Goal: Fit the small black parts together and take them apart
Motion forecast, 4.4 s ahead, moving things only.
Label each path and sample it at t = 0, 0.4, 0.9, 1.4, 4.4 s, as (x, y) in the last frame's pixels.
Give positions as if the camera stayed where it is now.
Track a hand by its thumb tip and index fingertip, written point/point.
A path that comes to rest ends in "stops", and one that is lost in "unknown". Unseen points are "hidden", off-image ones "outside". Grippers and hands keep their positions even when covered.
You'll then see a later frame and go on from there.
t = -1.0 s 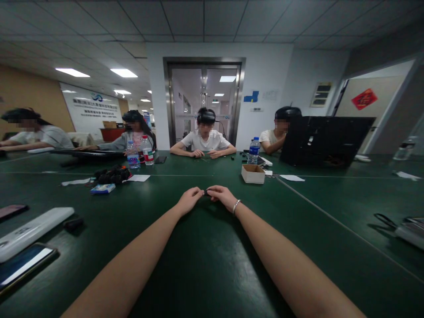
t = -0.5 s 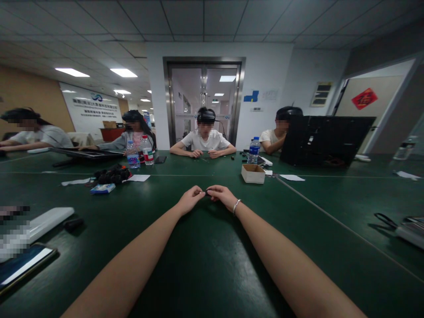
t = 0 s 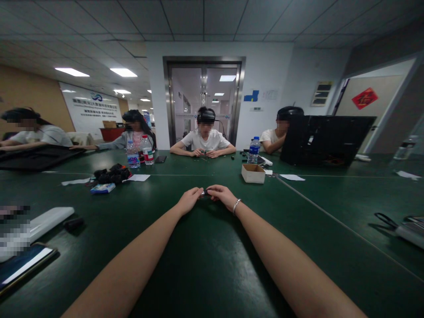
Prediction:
black conical cap: (207, 193) (207, 192) (207, 193) (207, 196) (283, 210)
left hand: (202, 189)/(203, 197) (203, 190)/(203, 196) (201, 188)/(201, 199) (200, 187)/(199, 201) (195, 194)/(194, 199)
right hand: (207, 192)/(207, 190) (207, 192)/(207, 190) (207, 193)/(206, 190) (208, 202)/(206, 193) (288, 204)/(295, 209)

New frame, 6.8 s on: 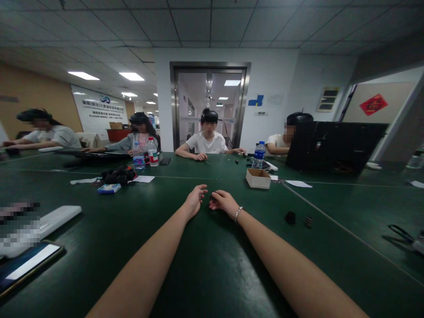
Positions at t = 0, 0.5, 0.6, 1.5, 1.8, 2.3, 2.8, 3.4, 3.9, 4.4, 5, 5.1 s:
left hand: (203, 191)/(205, 186) (212, 199)/(210, 196) (213, 199)/(210, 196) (209, 193)/(205, 197) (210, 195)/(207, 196) (210, 194)/(207, 196) (210, 195)/(206, 193) (209, 196)/(205, 190) (208, 195)/(206, 193) (207, 203)/(205, 190) (208, 191)/(205, 201) (209, 194)/(206, 201)
right hand: (211, 193)/(212, 195) (209, 203)/(207, 200) (209, 203)/(208, 200) (209, 203)/(211, 195) (211, 196)/(213, 195) stops

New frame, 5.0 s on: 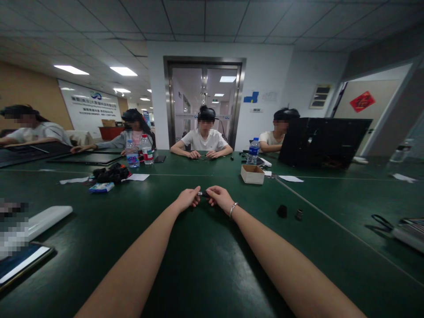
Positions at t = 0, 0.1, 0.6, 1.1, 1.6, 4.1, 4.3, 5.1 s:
black conical cap: (282, 211) (282, 211) (282, 211) (282, 211) (282, 211) (280, 208) (271, 206) (236, 197)
slim black plug with silver tip: (201, 193) (202, 193) (201, 194) (201, 193) (201, 193) (87, 207) (86, 206) (88, 212)
left hand: (202, 188)/(200, 198) (204, 190)/(201, 197) (205, 192)/(202, 197) (202, 188)/(201, 195) (201, 187)/(201, 196) (89, 204)/(87, 206) (90, 205)/(84, 211) (89, 212)/(89, 210)
right hand: (206, 191)/(207, 192) (206, 191)/(207, 192) (206, 191)/(207, 192) (206, 191)/(207, 192) (206, 192)/(207, 192) (271, 207)/(277, 204) (262, 207)/(267, 207) (205, 200)/(209, 196)

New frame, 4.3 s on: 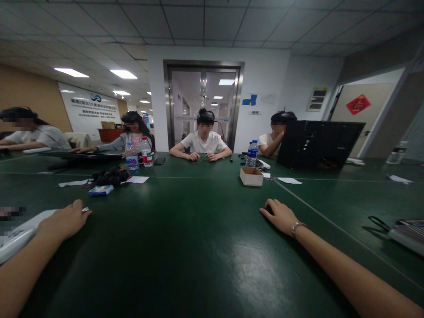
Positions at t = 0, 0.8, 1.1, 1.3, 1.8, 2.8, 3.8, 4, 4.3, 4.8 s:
black conical cap: (269, 208) (235, 199) (223, 196) (216, 194) (223, 190) (214, 197) (208, 193) stops
slim black plug with silver tip: (85, 209) (87, 215) (84, 215) (81, 215) (73, 216) stops
left hand: (89, 208)/(83, 214) (88, 215)/(87, 213) (75, 217)/(78, 220) (105, 208)/(104, 205) (215, 203)/(215, 198) (209, 197)/(209, 194) (205, 192)/(202, 194) (205, 192)/(204, 193) (206, 193)/(204, 191) (206, 192)/(205, 190)
right hand: (261, 209)/(265, 209) (204, 202)/(208, 198) (204, 202)/(209, 200) (207, 192)/(212, 197) (218, 185)/(221, 189) (207, 202)/(210, 199) (206, 198)/(207, 193) (207, 193)/(208, 192) (210, 189)/(209, 191) (210, 191)/(211, 195)

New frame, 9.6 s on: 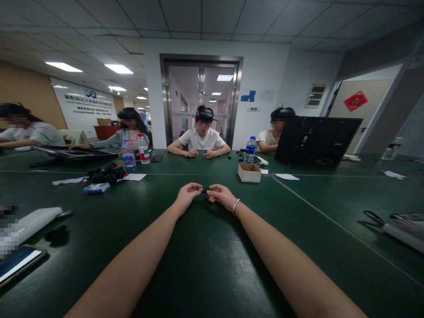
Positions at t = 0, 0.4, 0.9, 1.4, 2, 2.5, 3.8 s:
black conical cap: (206, 191) (205, 192) (206, 192) (206, 191) (206, 190) (206, 193) (234, 190)
left hand: (202, 192)/(201, 187) (202, 186)/(202, 187) (201, 186)/(204, 190) (202, 187)/(200, 189) (202, 186)/(201, 196) (201, 185)/(201, 200) (184, 175)/(186, 191)
right hand: (206, 192)/(209, 189) (206, 194)/(208, 189) (205, 195)/(207, 190) (206, 193)/(208, 189) (210, 194)/(210, 186) (210, 196)/(210, 188) (230, 183)/(232, 184)

